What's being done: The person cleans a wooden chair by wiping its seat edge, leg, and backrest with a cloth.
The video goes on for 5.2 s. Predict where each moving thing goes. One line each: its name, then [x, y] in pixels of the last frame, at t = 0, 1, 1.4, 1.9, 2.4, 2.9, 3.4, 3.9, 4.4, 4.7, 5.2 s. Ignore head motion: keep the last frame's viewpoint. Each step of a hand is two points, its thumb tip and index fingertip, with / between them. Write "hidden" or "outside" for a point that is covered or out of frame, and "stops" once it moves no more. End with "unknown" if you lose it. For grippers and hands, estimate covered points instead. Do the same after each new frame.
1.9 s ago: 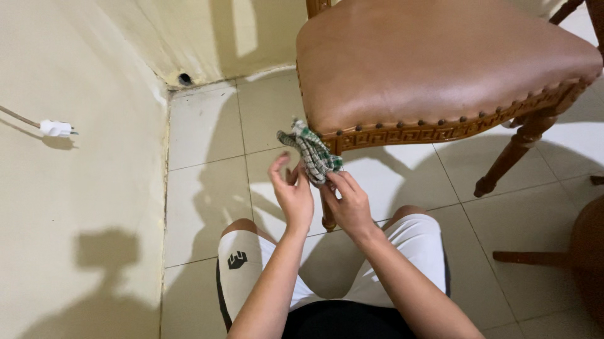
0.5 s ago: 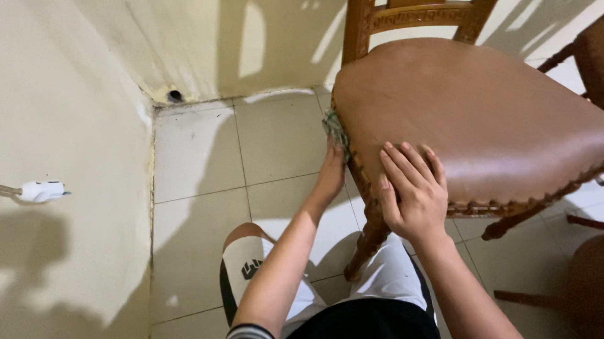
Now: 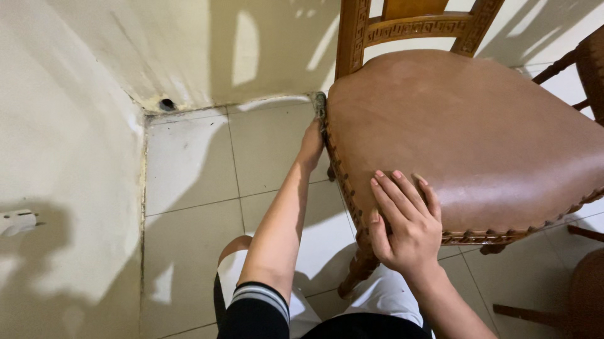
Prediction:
green and white checked cloth: [320, 105] [355, 208] [338, 165] [321, 109] [317, 108] [326, 141] [353, 205] [364, 238] [360, 236] [360, 245] [352, 256]
left hand: [318, 116]/[329, 115] [368, 245]/[358, 213] [340, 177]/[337, 158] [315, 112]/[329, 111] [313, 110]/[329, 117] [331, 156]/[330, 149] [358, 233]/[357, 215] [386, 281]/[367, 248] [375, 271]/[360, 243] [378, 270]/[358, 245] [368, 279]/[350, 256]
right hand: [378, 211]/[375, 181] [386, 203]/[384, 174] [385, 206]/[380, 178] [382, 210]/[378, 182] [376, 211]/[373, 182] [381, 211]/[379, 181] [402, 214]/[392, 189] [413, 218]/[398, 199] [412, 229]/[396, 216] [438, 244]/[446, 214] [427, 257]/[437, 223]

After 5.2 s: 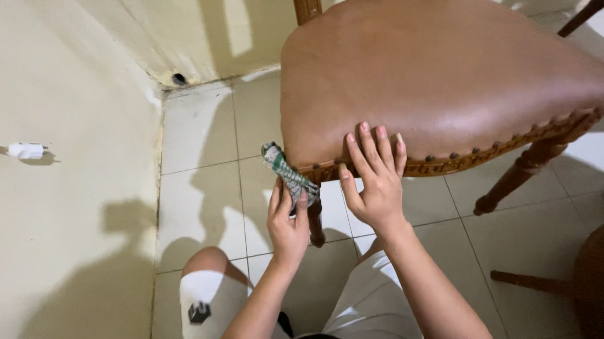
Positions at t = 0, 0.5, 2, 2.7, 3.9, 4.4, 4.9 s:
green and white checked cloth: [291, 175] [316, 191] [302, 233] [293, 160] [294, 83] [290, 86] [293, 120]
left hand: [304, 194]/[290, 176] [323, 226]/[314, 200] [282, 233]/[286, 203] [268, 138]/[271, 120] [291, 56]/[305, 54] [280, 61]/[300, 60] [277, 90]/[288, 84]
right hand: [346, 169]/[350, 137] [323, 229]/[331, 202] [299, 235]/[299, 212] [300, 138]/[298, 115] [321, 131]/[323, 114] [319, 122]/[320, 105] [322, 119]/[323, 99]

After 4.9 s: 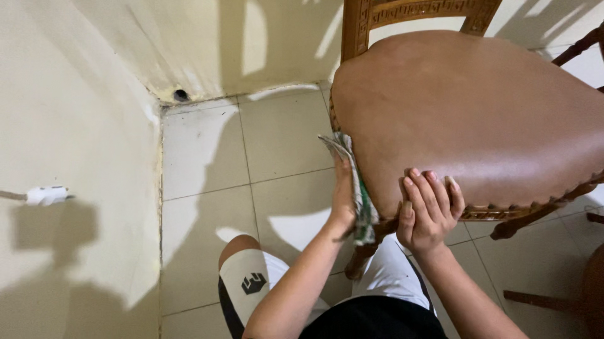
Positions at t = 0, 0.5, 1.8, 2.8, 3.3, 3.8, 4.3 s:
green and white checked cloth: [356, 188] [385, 231] [355, 226] [366, 227] [372, 226] [379, 224] [363, 219]
left hand: [344, 159]/[342, 142] [360, 212]/[357, 184] [368, 230]/[338, 218] [372, 232]/[352, 227] [386, 252]/[367, 223] [345, 197]/[371, 190] [386, 260]/[366, 234]
right hand: [411, 203]/[408, 177] [416, 206]/[413, 177] [393, 202]/[400, 176] [395, 258]/[390, 230] [416, 228]/[373, 202] [398, 260]/[391, 226] [379, 199]/[363, 197]

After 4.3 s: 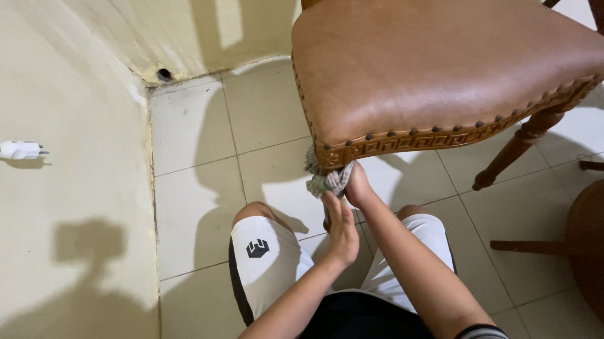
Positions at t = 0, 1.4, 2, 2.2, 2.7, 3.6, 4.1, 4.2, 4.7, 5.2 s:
green and white checked cloth: [327, 178] [331, 192] [331, 192] [337, 192] [332, 186] [328, 196] [323, 202] [322, 201] [325, 208] [322, 214]
left hand: [345, 208]/[330, 191] [340, 213]/[323, 199] [307, 188]/[326, 180] [311, 178]/[319, 169] [329, 206]/[327, 191] [316, 194]/[319, 187] [328, 212]/[319, 200] [321, 207]/[326, 197] [307, 192]/[328, 190] [325, 220]/[326, 221]
right hand: [344, 159]/[330, 159] [351, 160]/[338, 158] [349, 203]/[336, 190] [346, 213]/[345, 201] [357, 164]/[334, 164] [351, 189]/[331, 181] [347, 173]/[333, 169] [348, 184]/[325, 181] [342, 213]/[328, 203] [348, 179]/[327, 179]

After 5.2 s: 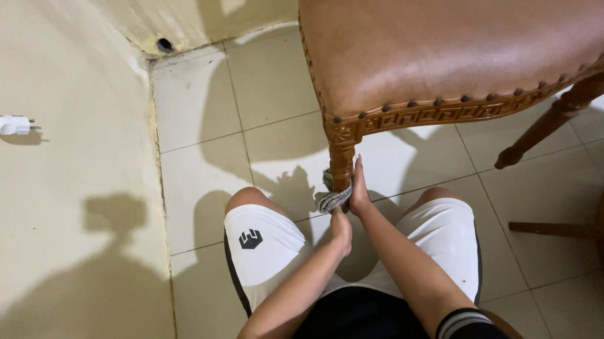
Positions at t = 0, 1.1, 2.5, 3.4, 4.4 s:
green and white checked cloth: [332, 197] [335, 203] [338, 203] [344, 202] [403, 145]
left hand: [335, 204]/[336, 204] [331, 195]/[337, 194] [316, 192]/[338, 191] [345, 219]/[308, 176] [370, 181]/[383, 168]
right hand: [361, 161]/[337, 160] [357, 204]/[343, 205] [349, 199]/[335, 197] [350, 221]/[363, 179] [426, 158]/[473, 146]

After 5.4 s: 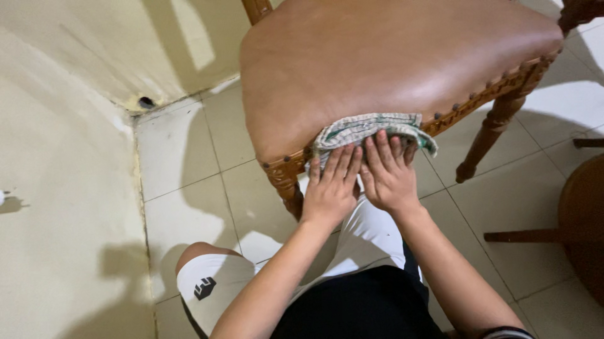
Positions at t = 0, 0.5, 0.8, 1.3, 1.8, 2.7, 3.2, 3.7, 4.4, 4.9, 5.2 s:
green and white checked cloth: [370, 134] [437, 114] [392, 142] [342, 153] [425, 131] [508, 102] [423, 146] [392, 156] [494, 104] [512, 105] [527, 113]
left hand: [353, 180]/[357, 149] [414, 164]/[436, 135] [367, 190]/[375, 157] [340, 195]/[328, 165] [406, 185]/[414, 152] [476, 165]/[487, 129] [398, 201]/[409, 163] [387, 199]/[380, 166] [475, 158]/[485, 126] [493, 115]/[526, 73] [507, 135]/[532, 116]
right hand: [365, 167]/[370, 140] [433, 149]/[449, 117] [389, 180]/[400, 149] [330, 188]/[337, 155] [413, 168]/[434, 132] [502, 130]/[515, 97] [417, 179]/[436, 142] [389, 190]/[403, 154] [492, 131]/[502, 102] [492, 119]/[535, 94] [518, 123]/[544, 107]

